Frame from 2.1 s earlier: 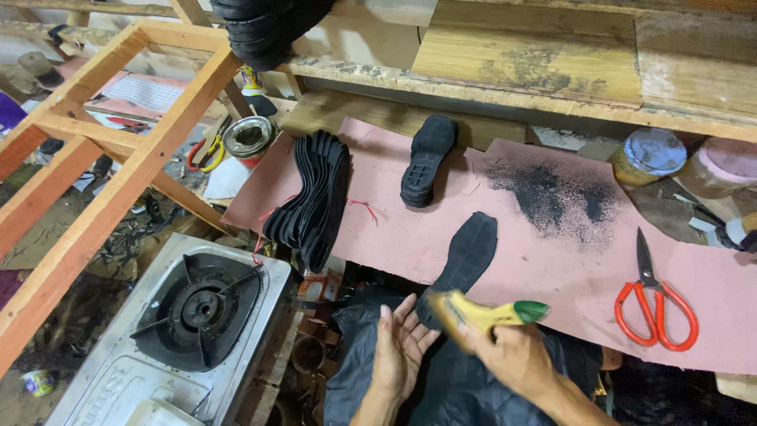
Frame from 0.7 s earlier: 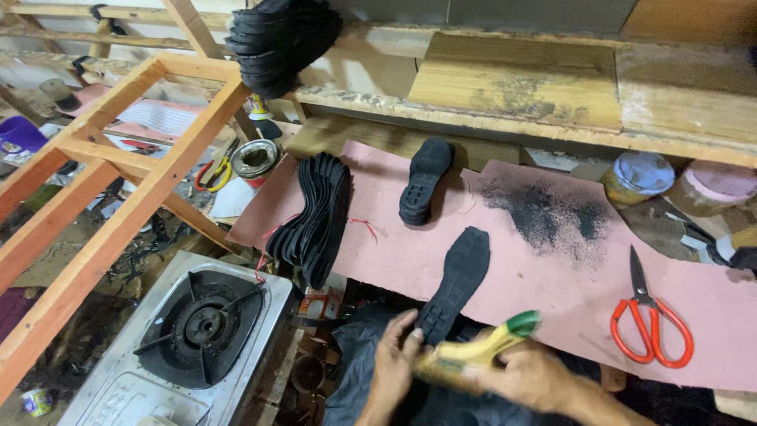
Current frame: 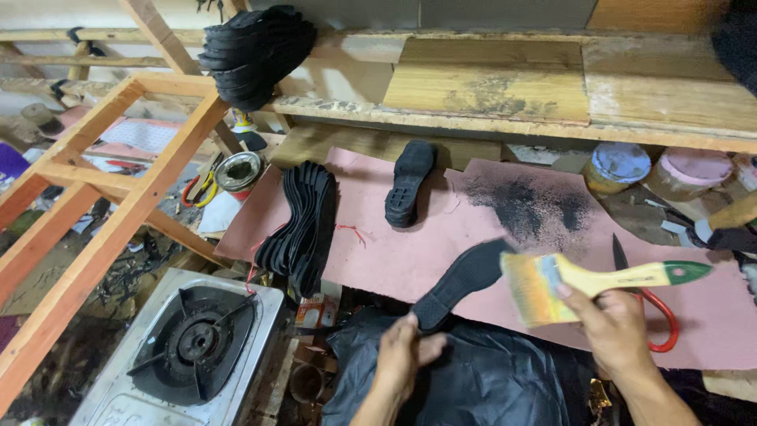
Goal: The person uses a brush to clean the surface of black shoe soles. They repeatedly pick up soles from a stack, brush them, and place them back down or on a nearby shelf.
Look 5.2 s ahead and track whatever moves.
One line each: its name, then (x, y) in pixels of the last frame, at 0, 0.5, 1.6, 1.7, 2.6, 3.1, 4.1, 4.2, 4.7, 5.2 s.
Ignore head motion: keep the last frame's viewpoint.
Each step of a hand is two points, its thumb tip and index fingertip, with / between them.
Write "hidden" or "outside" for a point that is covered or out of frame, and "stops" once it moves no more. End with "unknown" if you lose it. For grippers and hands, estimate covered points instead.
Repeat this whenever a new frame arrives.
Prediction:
wide paintbrush with green-tipped handle: (580, 282) (513, 229) (577, 243) (577, 244) (564, 248) (564, 248) (564, 247) (563, 247) (567, 241) (494, 214)
black shoe sole: (461, 279) (457, 283) (471, 276) (459, 262) (411, 178) stops
black shoe sole: hidden hidden hidden hidden hidden hidden (338, 253) (332, 269) (451, 287) (454, 286)
left hand: (410, 319)/(422, 317) (414, 321)/(416, 311) (438, 324)/(428, 299) (416, 297)/(408, 282) (401, 206)/(387, 194) (406, 199)/(390, 196) (312, 296)/(305, 284) (305, 310)/(303, 298) (409, 315)/(412, 307) (411, 336)/(410, 319)
right hand: (565, 289)/(559, 283) (498, 244)/(509, 248) (559, 235)/(560, 242) (562, 239)/(562, 241) (547, 247)/(549, 246) (548, 246)/(551, 244) (545, 247)/(553, 248) (545, 247)/(552, 249) (554, 239)/(559, 242) (493, 223)/(490, 226)

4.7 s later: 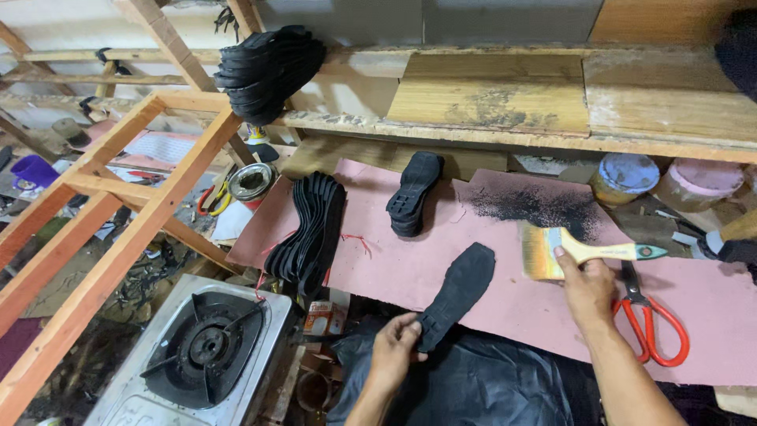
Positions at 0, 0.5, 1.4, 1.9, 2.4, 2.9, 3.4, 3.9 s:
wide paintbrush with green-tipped handle: (575, 251) (500, 223) (497, 332) (491, 337) (472, 372) (466, 371) (502, 239) (465, 340)
black shoe sole: (457, 296) (460, 295) (468, 288) (469, 287) (466, 293) (467, 294) (461, 302) (471, 289)
left hand: (414, 323)/(418, 315) (417, 344)/(416, 328) (427, 348)/(430, 331) (404, 334)/(428, 328) (398, 336)/(425, 328) (391, 336)/(423, 324) (433, 345)/(427, 326) (401, 327)/(432, 323)
right hand: (561, 249)/(567, 252) (499, 232)/(496, 235) (482, 353)/(495, 356) (471, 357)/(483, 357) (468, 375)/(475, 364) (461, 380)/(463, 368) (496, 247)/(508, 256) (457, 367)/(465, 361)

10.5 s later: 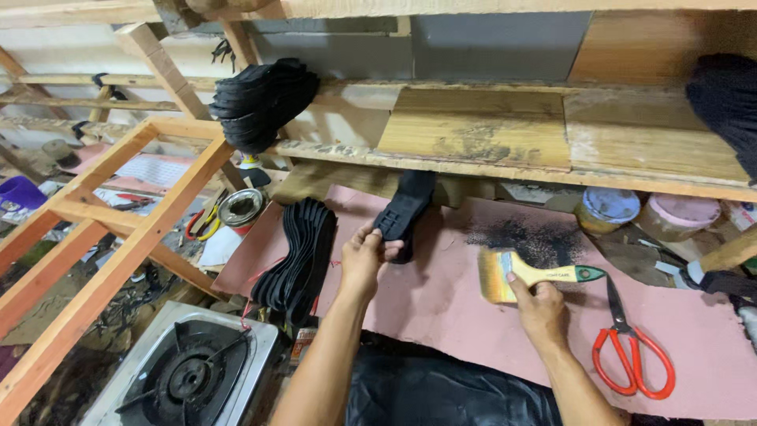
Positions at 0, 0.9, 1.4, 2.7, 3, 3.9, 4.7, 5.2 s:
wide paintbrush with green-tipped handle: (528, 275) (533, 274) (531, 275) (467, 349) (460, 374) (456, 407) (449, 329) (430, 392)
black shoe sole: hidden (316, 269) (368, 326) (446, 312) (446, 312) (445, 316) (446, 311) (446, 326)
left hand: (378, 229)/(382, 222) (311, 320)/(291, 308) (340, 363)/(335, 345) (408, 374)/(408, 357) (410, 374)/(411, 356) (379, 362)/(410, 351) (405, 374)/(411, 354) (395, 369)/(411, 353)
right hand: (510, 277)/(520, 286) (514, 278)/(525, 282) (512, 278)/(524, 282) (460, 352)/(466, 344) (456, 382)/(466, 383) (456, 403)/(462, 392) (455, 340)/(473, 345) (441, 392)/(445, 383)

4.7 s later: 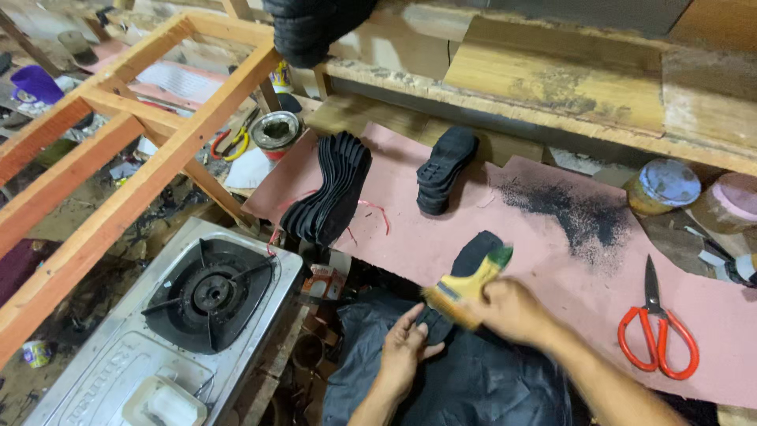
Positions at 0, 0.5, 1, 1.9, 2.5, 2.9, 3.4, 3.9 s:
wide paintbrush with green-tipped handle: (468, 288) (445, 341) (492, 362) (497, 301) (513, 216) (522, 214) (487, 279) (567, 249)
black shoe sole: (467, 270) (465, 284) (459, 283) (480, 259) (470, 271) (473, 266) (482, 256) (470, 272)
left hand: (418, 322)/(424, 305) (409, 316)/(425, 304) (427, 337)/(418, 297) (422, 301)/(424, 293) (433, 299)/(426, 295) (433, 299)/(426, 295) (435, 300)/(429, 297) (436, 329)/(428, 294)
right hand: (473, 298)/(489, 305) (456, 343)/(461, 336) (479, 384)/(482, 359) (488, 314)/(494, 312) (503, 231)/(517, 240) (523, 213)/(534, 221) (486, 289)/(493, 288) (550, 247)/(555, 254)

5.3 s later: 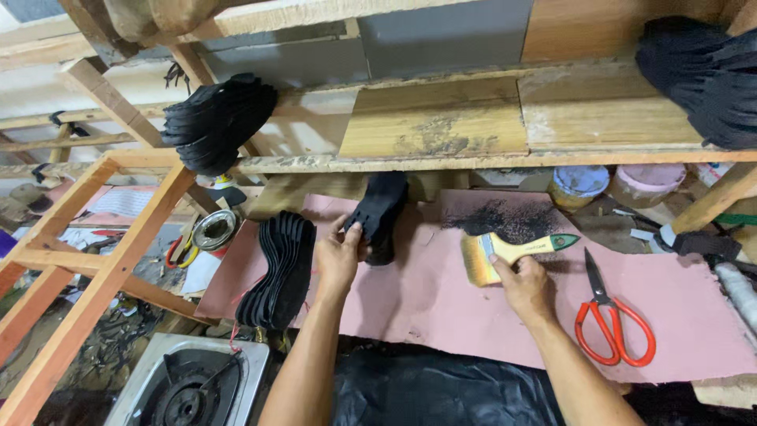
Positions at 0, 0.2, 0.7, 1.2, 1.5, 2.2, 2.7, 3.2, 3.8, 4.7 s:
wide paintbrush with green-tipped handle: (509, 253) (506, 254) (501, 258) (501, 256) (501, 256) (494, 255) (522, 248) (483, 257) (478, 255) (491, 256)
stack of black shoe soles: (381, 232) (381, 232) (379, 226) (390, 239) (392, 270) (398, 273) (512, 192) (606, 81) (589, 96) (715, 63)
left hand: (361, 224)/(356, 216) (361, 227)/(356, 229) (379, 208)/(381, 220) (392, 247)/(372, 225) (393, 293)/(380, 237) (395, 288)/(383, 254) (496, 151)/(509, 169) (595, 49)/(606, 65) (578, 66)/(559, 78) outside/(728, 406)
right hand: (492, 259)/(509, 273) (491, 260)/(506, 272) (489, 263)/(498, 274) (488, 260)/(498, 268) (488, 260)/(499, 267) (482, 259)/(495, 267) (474, 258)/(488, 271) (476, 255)/(482, 257) (474, 253)/(479, 250) (479, 261)/(489, 269)

